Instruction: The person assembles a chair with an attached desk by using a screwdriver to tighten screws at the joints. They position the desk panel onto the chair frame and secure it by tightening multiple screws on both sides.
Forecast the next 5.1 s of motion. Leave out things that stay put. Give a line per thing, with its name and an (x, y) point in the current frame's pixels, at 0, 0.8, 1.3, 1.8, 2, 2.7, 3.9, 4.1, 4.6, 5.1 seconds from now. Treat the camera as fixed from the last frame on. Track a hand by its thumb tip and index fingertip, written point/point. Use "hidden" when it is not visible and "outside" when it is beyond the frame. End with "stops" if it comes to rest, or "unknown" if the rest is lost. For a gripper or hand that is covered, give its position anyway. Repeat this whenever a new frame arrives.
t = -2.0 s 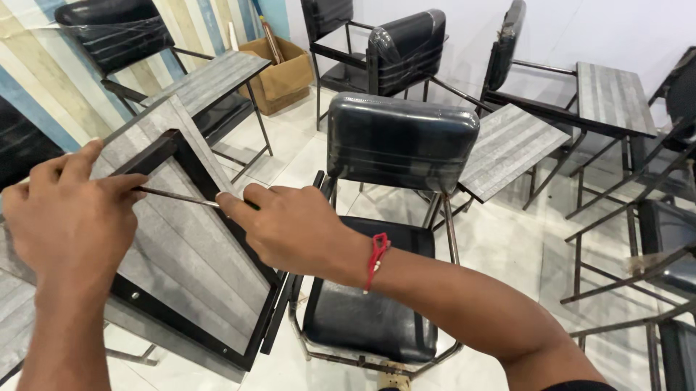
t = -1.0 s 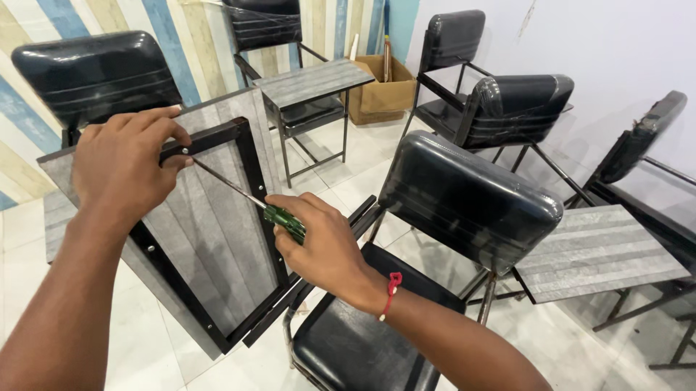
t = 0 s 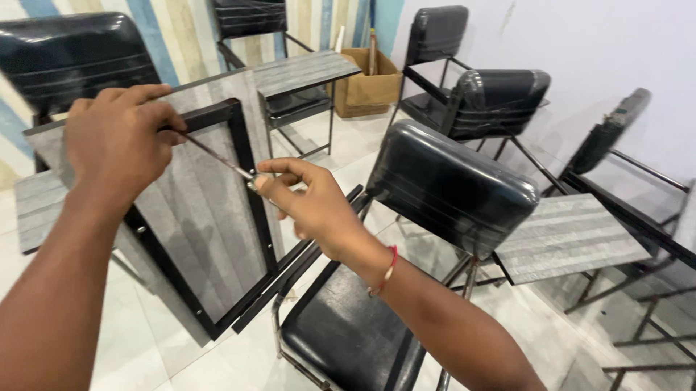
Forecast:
green-handled screwdriver: (248, 176) (250, 172) (249, 176) (249, 172) (251, 169) (230, 157) (211, 156) (207, 158) (210, 162) (228, 165)
grey desk panel with black metal frame: (185, 209) (194, 198) (193, 199) (193, 199) (193, 198) (192, 205) stops
left hand: (175, 132)/(171, 133) (176, 130)/(173, 126) (182, 143)/(176, 128) (176, 140)/(171, 108) (146, 117)/(138, 119) (167, 115)/(185, 111) (171, 125)/(180, 116) (171, 129)/(183, 113) (165, 127)/(180, 113) (162, 130)/(175, 114)
right hand: (268, 179)/(264, 169) (260, 188)/(255, 160) (268, 202)/(251, 162) (271, 180)/(256, 173) (276, 173)/(259, 173) (244, 165)/(244, 153) (231, 187)/(227, 159) (208, 186)/(210, 144) (236, 201)/(234, 181) (242, 187)/(243, 161)

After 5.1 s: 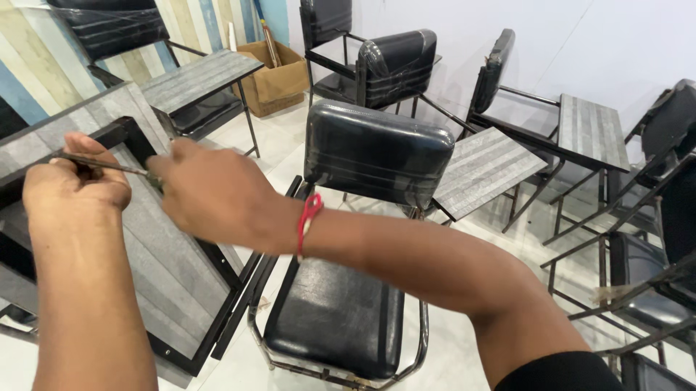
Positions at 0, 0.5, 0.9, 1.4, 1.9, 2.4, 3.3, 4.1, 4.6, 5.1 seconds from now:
green-handled screwdriver: (148, 174) (145, 192) (153, 188) (148, 185) (130, 189) (134, 184) (126, 185) (137, 190) (123, 185) (149, 191)
grey desk panel with black metal frame: (122, 237) (122, 238) (105, 242) (101, 239) (103, 244) (98, 244) (122, 244) stops
left hand: (55, 164)/(66, 144) (61, 161)/(70, 147) (36, 169)/(81, 165) (52, 156)/(76, 161) (50, 156)/(73, 158) (40, 159)/(68, 156) (59, 170)/(72, 156) (65, 172)/(72, 152) (47, 168)/(73, 148) (37, 178)/(63, 154)
right hand: (170, 192)/(164, 167) (169, 209)/(155, 185) (175, 204)/(162, 178) (172, 205)/(153, 174) (169, 217)/(133, 186) (154, 187)/(156, 190) (163, 205)/(137, 177) (151, 210)/(139, 181) (166, 211)/(151, 187) (153, 198)/(150, 174)

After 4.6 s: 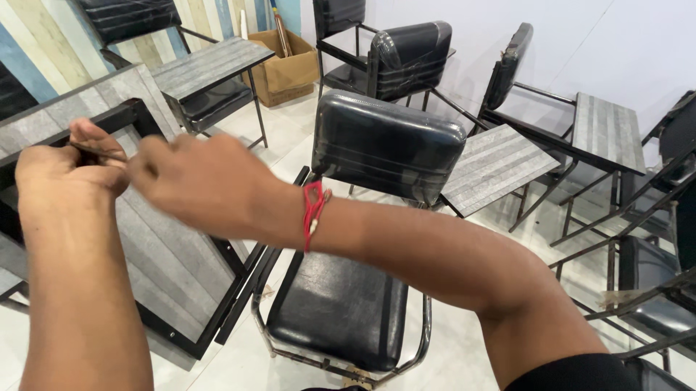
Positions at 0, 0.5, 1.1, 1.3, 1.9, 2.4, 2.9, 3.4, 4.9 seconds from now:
green-handled screwdriver: (127, 161) (153, 169) (147, 173) (152, 175) (156, 177) (155, 173) (166, 174) (152, 180) (209, 182)
left hand: (54, 143)/(80, 124) (43, 153)/(69, 129) (43, 147)/(67, 133) (54, 145)/(75, 131) (20, 144)/(72, 128) (47, 144)/(68, 132) (76, 145)/(92, 131) (78, 145)/(81, 132) outside
right hand: (169, 189)/(155, 164) (157, 176)/(154, 152) (165, 184)/(163, 180) (181, 203)/(155, 170) (171, 185)/(172, 172) (181, 187)/(166, 173) (193, 203)/(171, 166) (179, 186)/(165, 183) (214, 205)/(206, 185)

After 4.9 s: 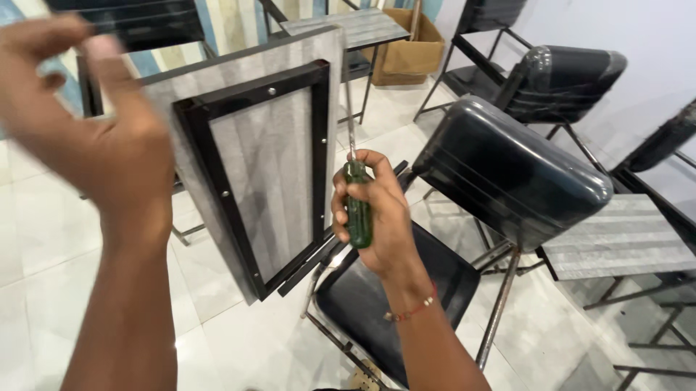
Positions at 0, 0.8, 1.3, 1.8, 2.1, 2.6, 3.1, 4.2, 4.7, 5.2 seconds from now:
green-handled screwdriver: (353, 161) (280, 118) (290, 119) (292, 115) (282, 114) (255, 115) (293, 111) (265, 125) (249, 113) (280, 138)
grey desk panel with black metal frame: (272, 179) (237, 167) (235, 172) (245, 166) (236, 172) (244, 176) (248, 159) (221, 158) (229, 166) (233, 178)
left hand: (115, 52)/(94, 32) (163, 77)/(163, 59) (172, 84)/(155, 86) (230, 116)/(188, 96) (224, 118)/(185, 99) (237, 120)/(196, 98) (239, 107)/(189, 101) (202, 111)/(169, 70) (208, 114)/(177, 94) (217, 123)/(182, 98)
right hand: (351, 184)/(349, 162) (279, 78)/(268, 112) (258, 104)/(268, 110) (257, 109)/(263, 108) (249, 112)/(253, 110) (259, 108)/(261, 96) (268, 111)/(275, 106) (241, 114)/(239, 122) (243, 116)/(249, 102) (249, 123)/(251, 127)

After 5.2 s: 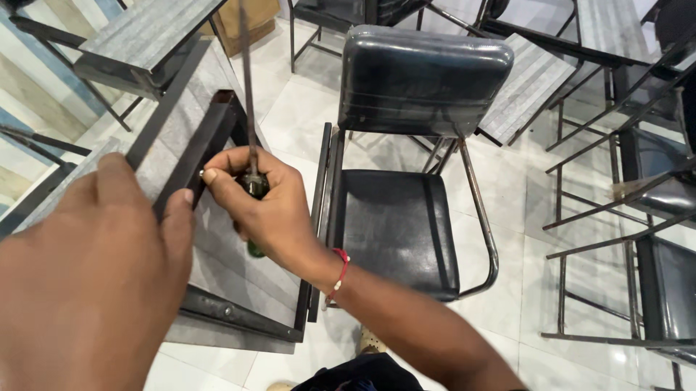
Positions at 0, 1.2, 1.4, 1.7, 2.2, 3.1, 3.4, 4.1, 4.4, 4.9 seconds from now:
green-handled screwdriver: (253, 172) (213, 167) (200, 156) (190, 131) (236, 134) (272, 171) (283, 235) (329, 322) (339, 313) (324, 307)
grey desk panel with black metal frame: (228, 244) (194, 209) (181, 208) (188, 196) (235, 182) (189, 220) (48, 255) (180, 287) (239, 250) (247, 241)
left hand: (176, 202)/(110, 201) (137, 210)/(72, 177) (109, 205)/(50, 181) (57, 173)/(43, 182) (137, 155)/(102, 162) (204, 142)/(209, 119) (69, 247)/(127, 205) (71, 296)/(23, 264) (165, 261)/(143, 247) (181, 260)/(159, 251)
right hand: (210, 176)/(212, 178) (163, 167)/(182, 199) (157, 145)/(171, 196) (133, 112)/(153, 163) (187, 118)/(206, 163) (259, 173)/(258, 206) (256, 221)/(268, 250) (342, 349)/(312, 301) (349, 335)/(319, 297) (339, 325)/(306, 294)

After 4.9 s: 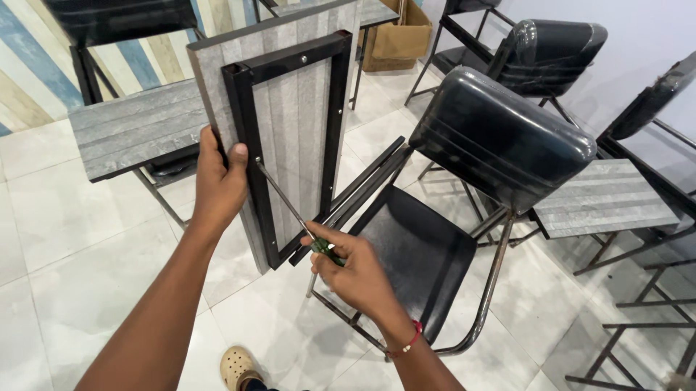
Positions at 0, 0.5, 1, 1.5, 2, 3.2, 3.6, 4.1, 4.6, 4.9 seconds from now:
green-handled screwdriver: (313, 239) (307, 241) (302, 242) (301, 242) (301, 241) (301, 240) (305, 215) (301, 204) (296, 212) (291, 215)
grey desk panel with black metal frame: (290, 147) (287, 143) (276, 141) (277, 138) (278, 140) (259, 129) stops
left hand: (242, 141)/(234, 127) (237, 141)/(229, 128) (241, 143)/(224, 132) (261, 147)/(224, 130) (256, 151)/(228, 132) (256, 158)/(265, 174) (245, 155)/(254, 165) (239, 147)/(251, 152) (239, 153)/(253, 157) (229, 154)/(244, 159)
right hand: (316, 259)/(306, 222) (310, 261)/(300, 226) (304, 261)/(294, 226) (301, 261)/(294, 226) (301, 259)/(295, 224) (304, 257)/(297, 225) (334, 217)/(312, 211) (315, 237)/(312, 203) (313, 223)/(313, 212) (308, 232)/(300, 218)

